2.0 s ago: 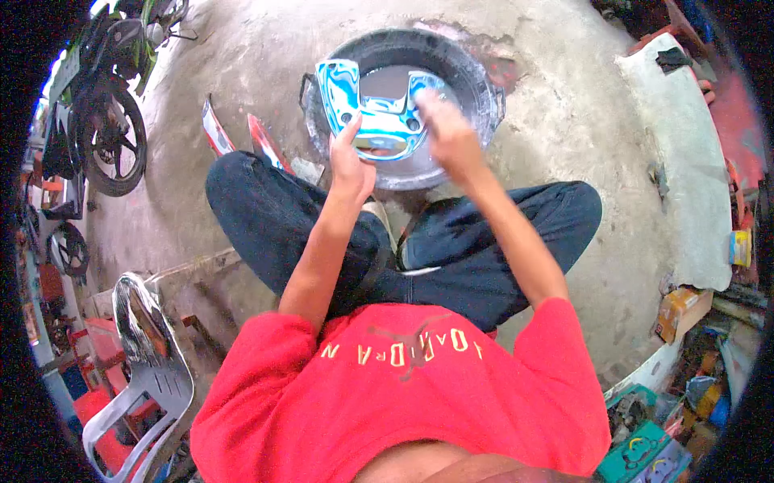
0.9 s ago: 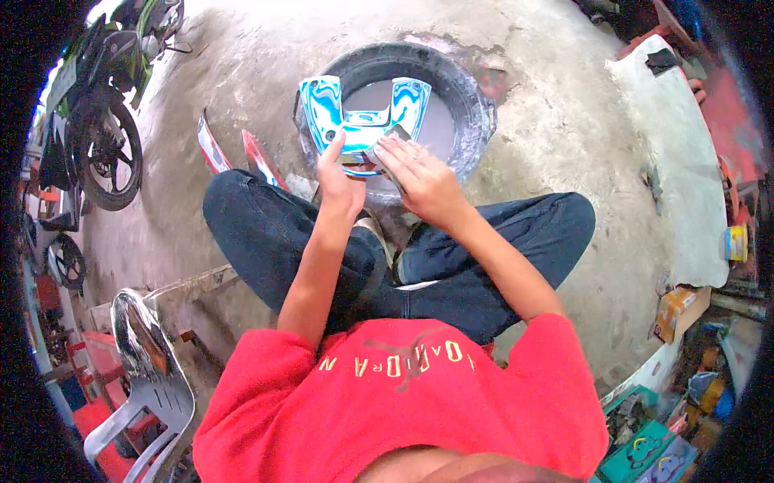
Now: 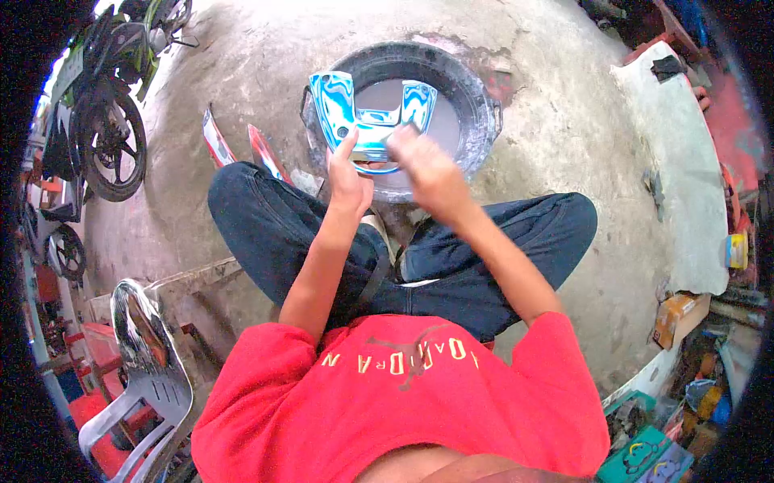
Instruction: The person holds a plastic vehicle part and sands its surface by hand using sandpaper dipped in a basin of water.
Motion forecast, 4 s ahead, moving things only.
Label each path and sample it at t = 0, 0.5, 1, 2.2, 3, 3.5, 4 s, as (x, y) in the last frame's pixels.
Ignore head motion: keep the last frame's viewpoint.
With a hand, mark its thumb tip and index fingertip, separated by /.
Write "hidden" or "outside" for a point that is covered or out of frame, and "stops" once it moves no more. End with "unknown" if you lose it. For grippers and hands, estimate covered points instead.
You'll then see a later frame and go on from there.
small dark piece of sandpaper: (403, 134) (428, 104) (403, 133) (396, 138) (433, 106) (405, 133) (413, 127)
right hand: (413, 162)/(394, 140) (430, 126)/(422, 102) (417, 150)/(402, 127) (405, 164)/(387, 144) (438, 128)/(427, 106) (418, 156)/(399, 136) (421, 154)/(400, 135)

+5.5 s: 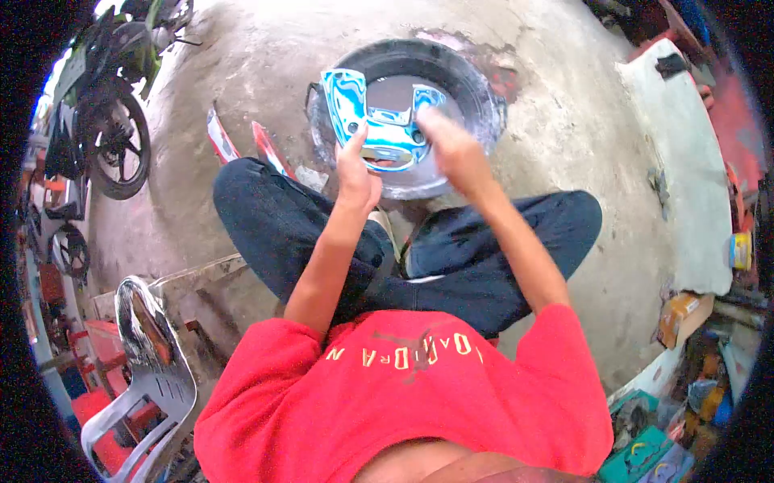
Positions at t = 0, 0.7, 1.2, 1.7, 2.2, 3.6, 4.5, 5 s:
small dark piece of sandpaper: (428, 116) (413, 134) (445, 102) (405, 134) (450, 105) (421, 124) (425, 126) (451, 94)
right hand: (434, 136)/(421, 117) (416, 161)/(397, 142) (446, 124)/(435, 103) (411, 164)/(392, 144) (450, 129)/(436, 106) (436, 142)/(420, 121) (436, 150)/(417, 127) (451, 122)/(436, 99)

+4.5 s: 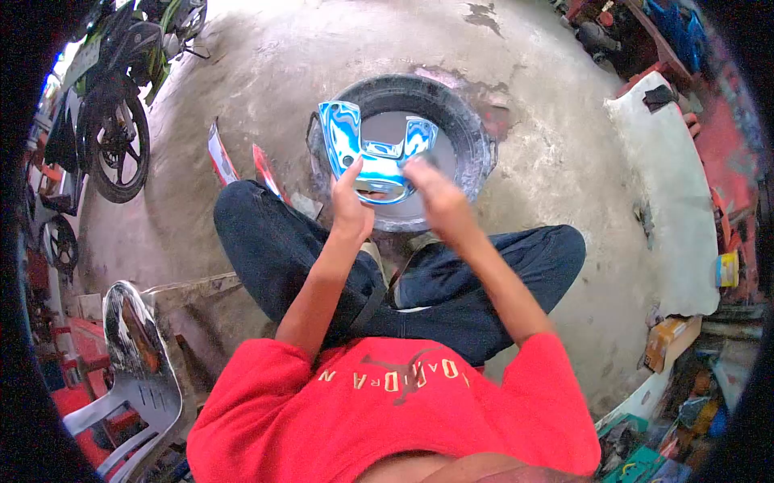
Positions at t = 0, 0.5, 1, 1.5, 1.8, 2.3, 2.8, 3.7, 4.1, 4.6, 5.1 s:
small dark piece of sandpaper: (417, 164) (443, 134) (408, 166) (421, 151) (434, 142) (416, 154) (430, 146) (438, 135) (414, 155) (437, 130) (403, 167)
right hand: (426, 187)/(409, 165) (442, 161)/(429, 139) (421, 185)/(406, 167) (432, 175)/(417, 154) (442, 167)/(429, 143) (427, 182)/(407, 161) (434, 174)/(417, 151) (442, 160)/(430, 140) (429, 179)/(413, 158) (438, 155)/(427, 133) (413, 194)/(392, 177)

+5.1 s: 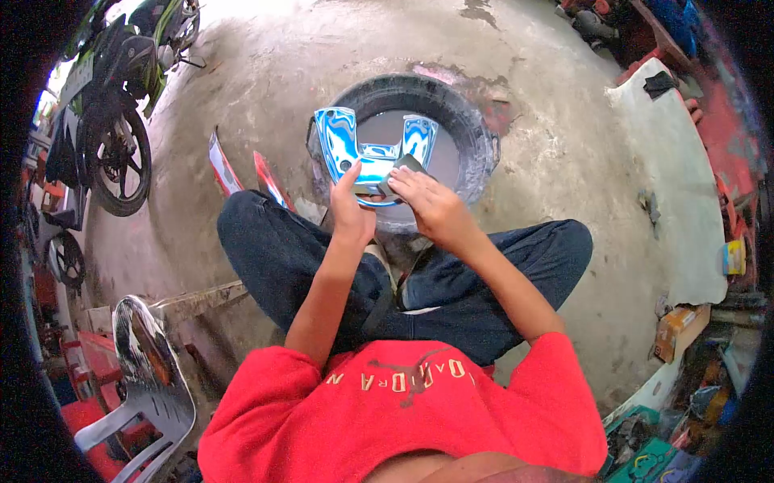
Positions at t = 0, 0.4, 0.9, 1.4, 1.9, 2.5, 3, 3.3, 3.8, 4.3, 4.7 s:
blue and white U-shaped plastic vehicle part: (375, 168) (377, 167) (376, 170) (380, 171) (374, 167) (359, 160) (361, 160) (361, 161) (367, 174) stops
small dark piece of sandpaper: (405, 170) (415, 153) (409, 165) (434, 138) (407, 168) (436, 168) (413, 186) (423, 160) (400, 156) (411, 147) (404, 160)
left hand: (355, 163)/(364, 153) (356, 164)/(365, 154) (357, 162)/(366, 153) (354, 164)/(365, 155) (355, 161)/(364, 152) (341, 157)/(344, 150) (344, 157)/(343, 150) (342, 158)/(345, 151) (351, 167)/(349, 156) (355, 165)/(356, 155) (356, 165)/(357, 154)
right hand: (416, 197)/(394, 181) (428, 176)/(411, 157) (423, 188)/(404, 171) (438, 165)/(422, 143) (425, 183)/(408, 163) (432, 161)/(431, 159) (413, 184)/(417, 186) (425, 148)/(426, 150) (411, 172)/(397, 152) (416, 173)/(401, 155) (413, 183)/(398, 165)

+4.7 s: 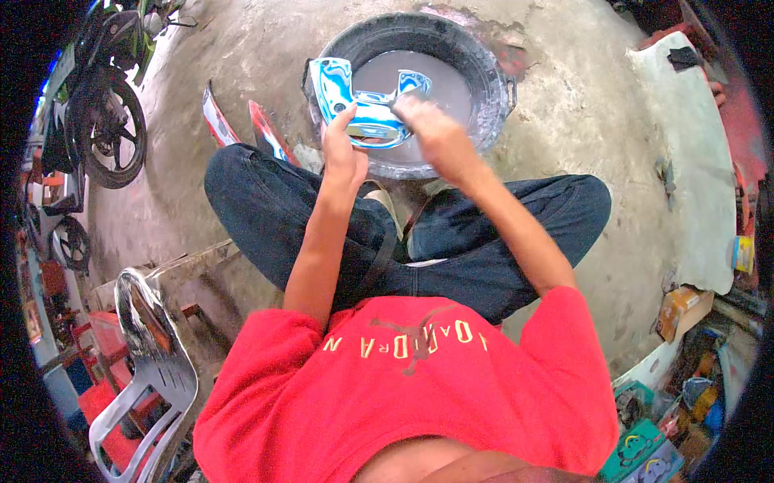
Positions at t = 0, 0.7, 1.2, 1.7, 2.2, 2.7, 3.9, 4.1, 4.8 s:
small dark piece of sandpaper: (408, 100) (402, 102) (409, 99) (418, 81) (393, 117) (443, 78) (425, 78) (400, 114) (416, 89)
right hand: (418, 126)/(401, 105) (412, 129)/(397, 105) (421, 124)/(402, 104) (428, 103)/(413, 80) (407, 143)/(386, 126) (444, 105)/(427, 83) (429, 106)/(412, 85) (415, 134)/(391, 118) (421, 118)/(403, 98)

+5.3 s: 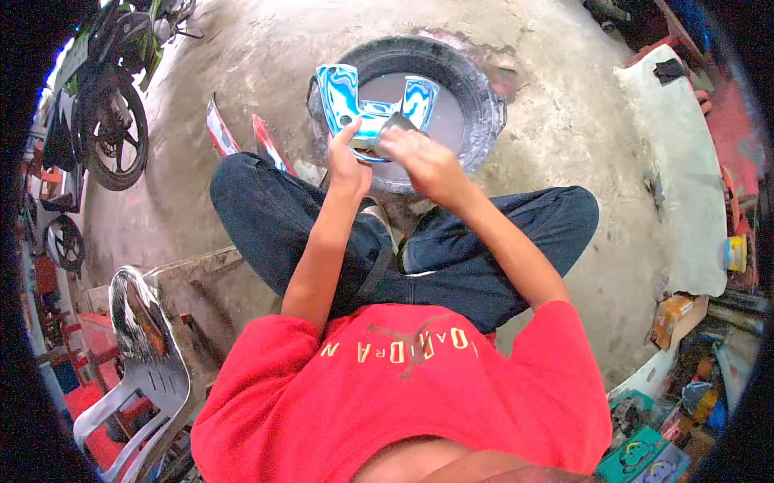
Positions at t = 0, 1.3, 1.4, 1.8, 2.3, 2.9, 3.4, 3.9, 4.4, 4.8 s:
small dark piece of sandpaper: (397, 128) (426, 104) (456, 103) (445, 133) (415, 155) (402, 110) (409, 114) (418, 109) (414, 118) (401, 134)
left hand: (357, 119)/(361, 108) (355, 121)/(362, 113) (352, 118)/(359, 109) (345, 117)/(348, 109) (343, 117)/(345, 111) (354, 119)/(356, 111) stops
right hand: (416, 143)/(396, 128) (433, 122)/(423, 105) (457, 107)/(454, 102) (443, 122)/(439, 128) (414, 160)/(417, 159) (412, 126)/(401, 109) (424, 127)/(409, 109) (432, 122)/(415, 105) (425, 132)/(412, 117) (409, 153)/(395, 137)

